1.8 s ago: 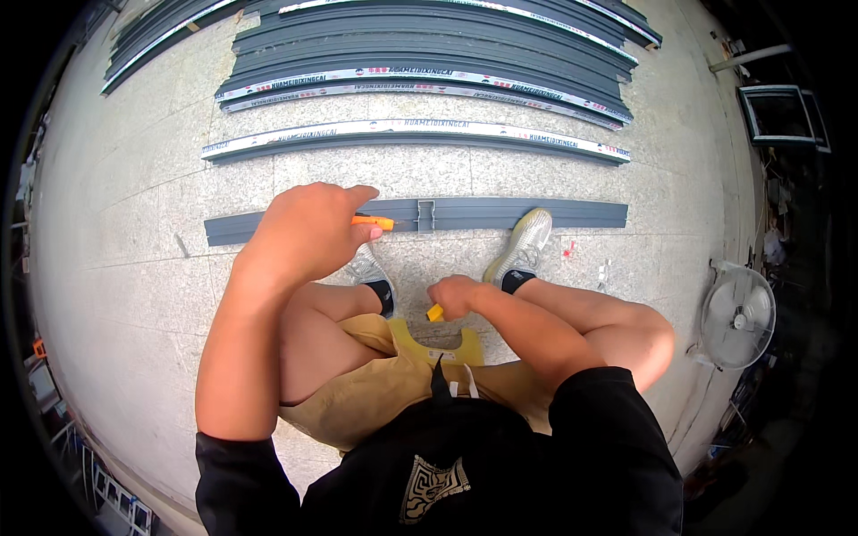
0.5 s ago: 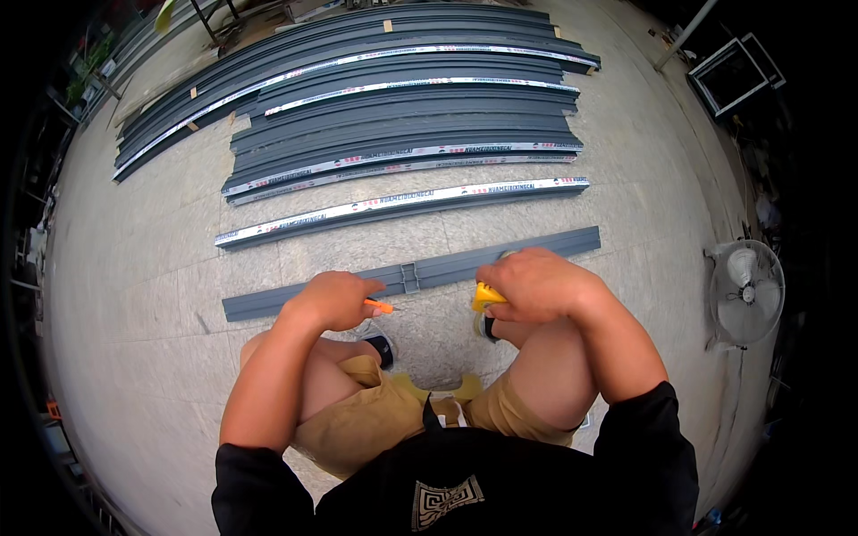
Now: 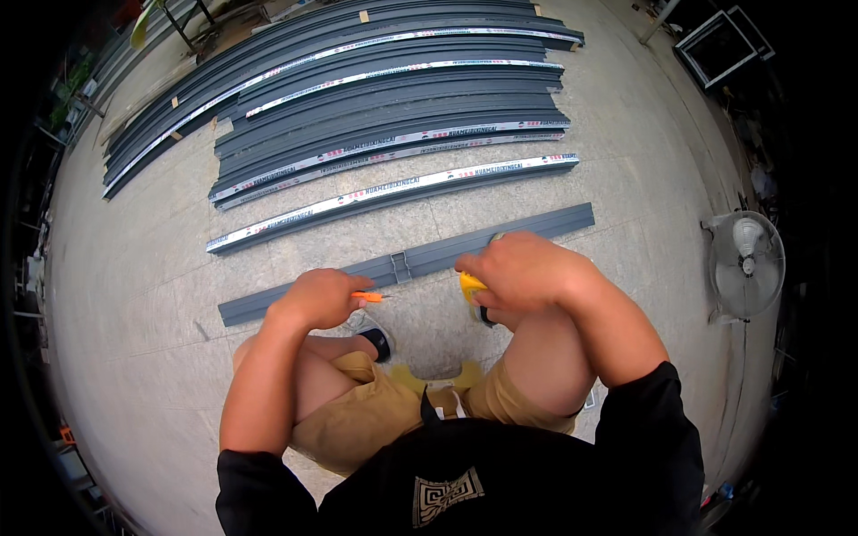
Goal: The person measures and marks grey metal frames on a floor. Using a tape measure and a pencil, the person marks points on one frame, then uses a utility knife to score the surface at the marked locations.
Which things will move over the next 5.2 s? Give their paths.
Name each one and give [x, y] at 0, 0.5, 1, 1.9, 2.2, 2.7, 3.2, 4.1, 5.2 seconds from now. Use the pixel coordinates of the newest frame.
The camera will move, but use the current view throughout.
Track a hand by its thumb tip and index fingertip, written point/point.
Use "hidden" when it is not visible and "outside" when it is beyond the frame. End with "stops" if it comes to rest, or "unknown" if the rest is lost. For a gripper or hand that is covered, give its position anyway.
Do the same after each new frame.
orange utility knife: [365, 296] [369, 306] [369, 305] [369, 299] [367, 301] [374, 300] [377, 300] [382, 294] [372, 284]
yellow tape measure: [471, 285] [465, 297] [469, 289] [469, 284] [468, 286] [477, 284] [469, 284] [484, 258] [514, 213]
right hand: [482, 297]/[473, 270] [476, 308]/[471, 287] [472, 307]/[477, 280] [469, 303]/[477, 275] [470, 303]/[473, 273] [478, 303]/[481, 273] [482, 293]/[471, 268] [489, 270]/[484, 240] [535, 201]/[545, 202]

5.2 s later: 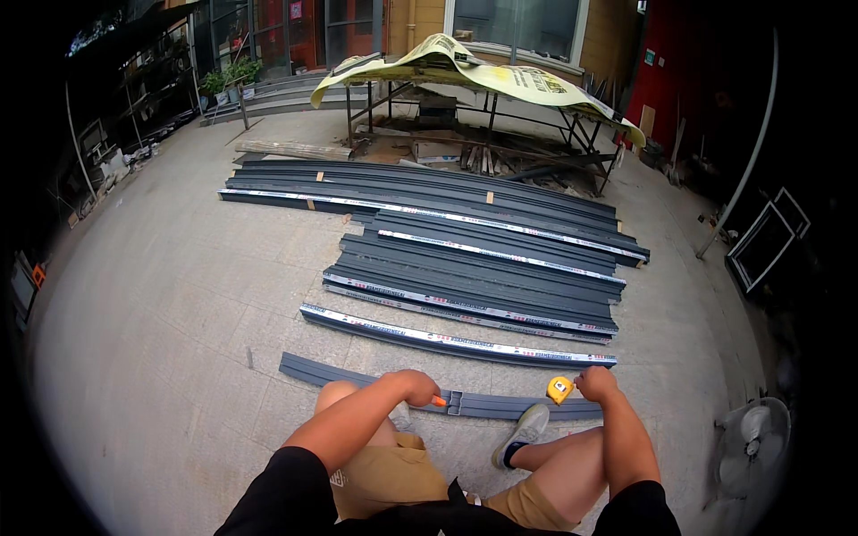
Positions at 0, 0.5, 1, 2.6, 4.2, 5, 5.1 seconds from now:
orange utility knife: [437, 401] [440, 401] [433, 401] [373, 401] [483, 328] [439, 289] [435, 294]
yellow tape measure: [559, 389] [590, 359] [567, 400] [562, 390] [559, 396] [554, 403] [554, 404]
left hand: [437, 401]/[438, 397] [438, 400]/[439, 396] [433, 401]/[437, 397] [251, 468]/[221, 420] [433, 393]/[381, 344] [452, 300]/[454, 292] [447, 306]/[449, 298]

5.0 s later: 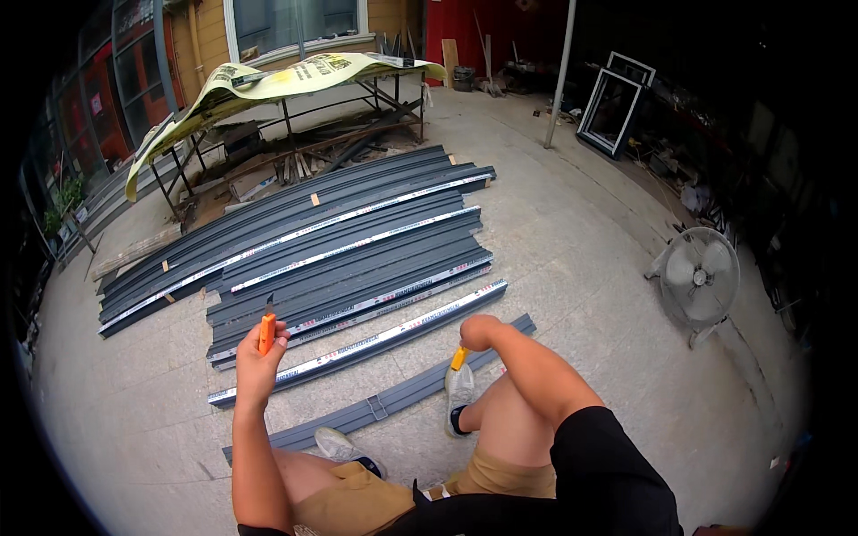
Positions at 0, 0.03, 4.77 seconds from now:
orange utility knife: [267, 331] [269, 336] [394, 350]
yellow tape measure: [459, 358] [459, 359] [420, 369]
left hand: [284, 335]/[282, 325] [286, 341]/[285, 332] [248, 352]/[250, 330]
right hand: [463, 341]/[470, 339] [462, 342]/[470, 340] [412, 369]/[414, 360]

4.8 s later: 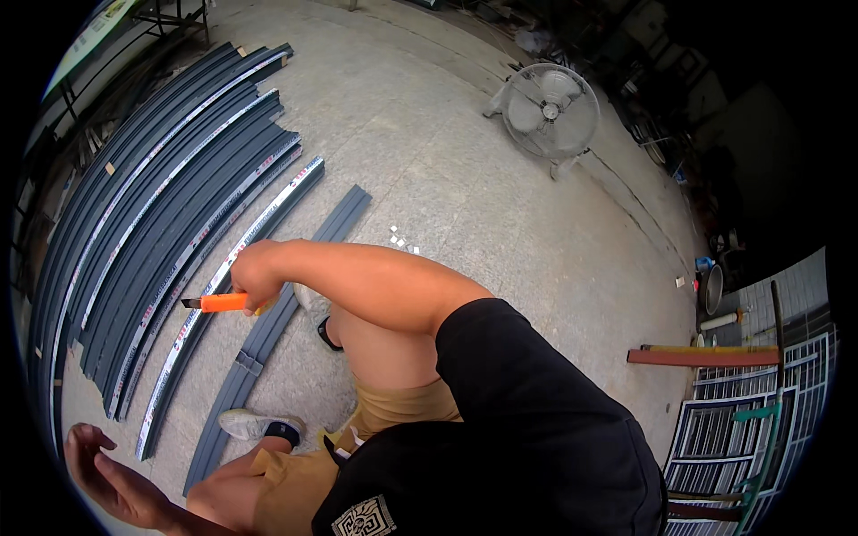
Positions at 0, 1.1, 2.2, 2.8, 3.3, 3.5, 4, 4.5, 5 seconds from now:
orange utility knife: [223, 303] [205, 297] [216, 308] [218, 304] [221, 300] [222, 299] [222, 296] [223, 295] [227, 302]
yellow tape measure: [259, 310] [267, 300] [276, 294] [262, 309] [272, 300] [276, 296] [273, 300] [273, 302] [274, 309]
left hand: [99, 424]/[86, 397] [217, 385]/[214, 372] [230, 389]/[227, 374] [239, 395]/[235, 377] [253, 407]/[246, 384] [261, 416]/[252, 389] [263, 417]/[252, 390] unknown
right hand: [249, 315]/[248, 301] [231, 317]/[240, 302] [243, 324]/[247, 305] [247, 319]/[250, 304] [248, 318]/[253, 300] [247, 315]/[252, 299] [251, 303]/[256, 297] stops

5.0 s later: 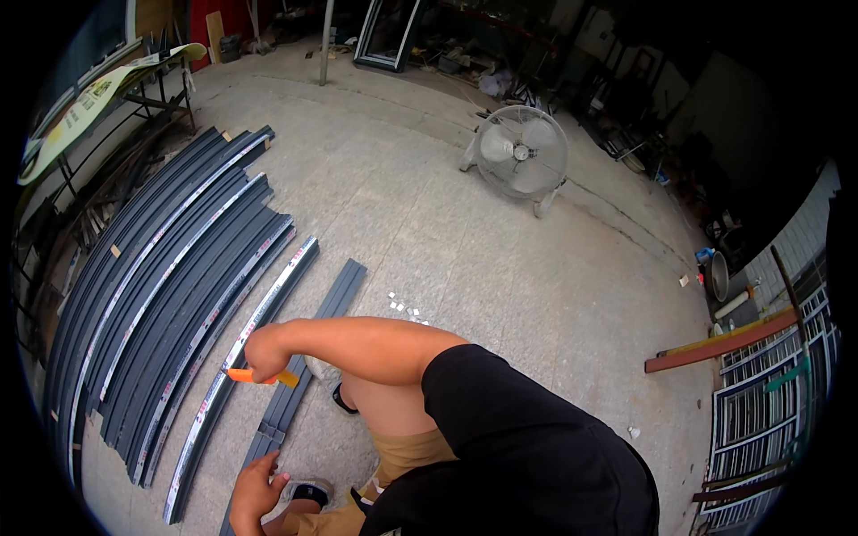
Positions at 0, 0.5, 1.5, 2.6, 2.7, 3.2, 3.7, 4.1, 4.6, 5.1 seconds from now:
orange utility knife: [243, 375] [243, 374] [243, 371] [244, 370] [245, 369] [246, 373] [258, 358] [245, 360] [223, 362] [222, 391]
yellow tape measure: [287, 379] [279, 383] [282, 380] [287, 371] [288, 369] [289, 371] [284, 367] [278, 370] [266, 379] [254, 409]
right hand: [263, 375]/[274, 370] [263, 376]/[272, 369] [265, 373]/[274, 369] [263, 375]/[272, 367] [264, 375]/[273, 367] [266, 373]/[278, 366] [272, 362]/[284, 355] [256, 361]/[271, 355] [235, 365]/[253, 365] [231, 393]/[247, 394]

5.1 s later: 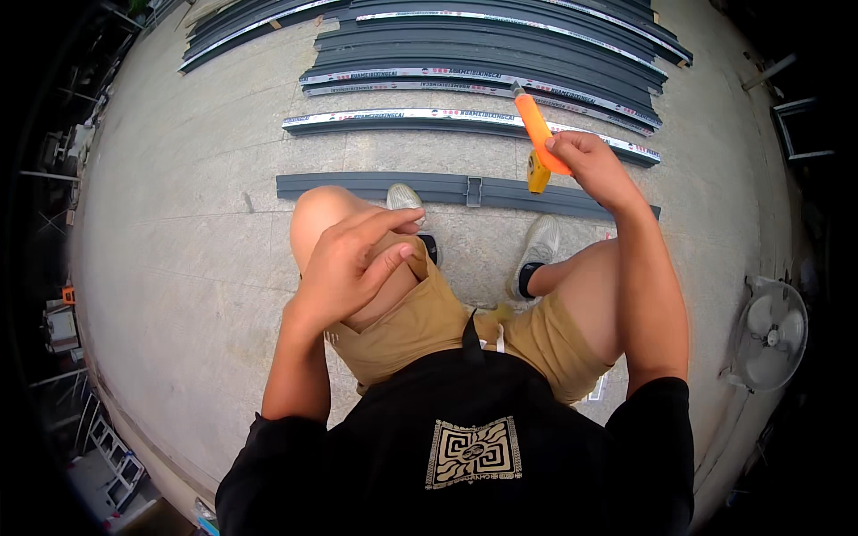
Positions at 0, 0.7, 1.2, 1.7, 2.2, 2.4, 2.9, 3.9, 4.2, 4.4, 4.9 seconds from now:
orange utility knife: [538, 131] [518, 126] [526, 134] [539, 145] [542, 131] [524, 147] [512, 178] [505, 181] [501, 185] [498, 185] [456, 215]
yellow tape measure: [538, 173] [530, 177] [525, 179] [530, 189] [532, 182] [503, 177] [506, 212] [502, 212] [493, 205] [498, 210] [460, 245]
left hand: [412, 257]/[429, 223] [351, 243]/[352, 229] [343, 234]/[348, 226] [370, 233]/[378, 227] [374, 237]/[380, 229] [359, 234]/[366, 226] [348, 228]/[355, 221] [387, 172]/[395, 159] [449, 164]/[456, 159] [474, 198]/[476, 194] [456, 193]/[458, 195]
right hand: [546, 142]/[547, 159] [529, 138]/[532, 150] [536, 149]/[541, 158] [545, 156]/[550, 169] [548, 133]/[543, 154] [527, 147]/[525, 167] [515, 178]/[507, 190] [509, 182]/[501, 195] [506, 185]/[498, 199] [503, 185]/[496, 201] [464, 216]/[471, 226]

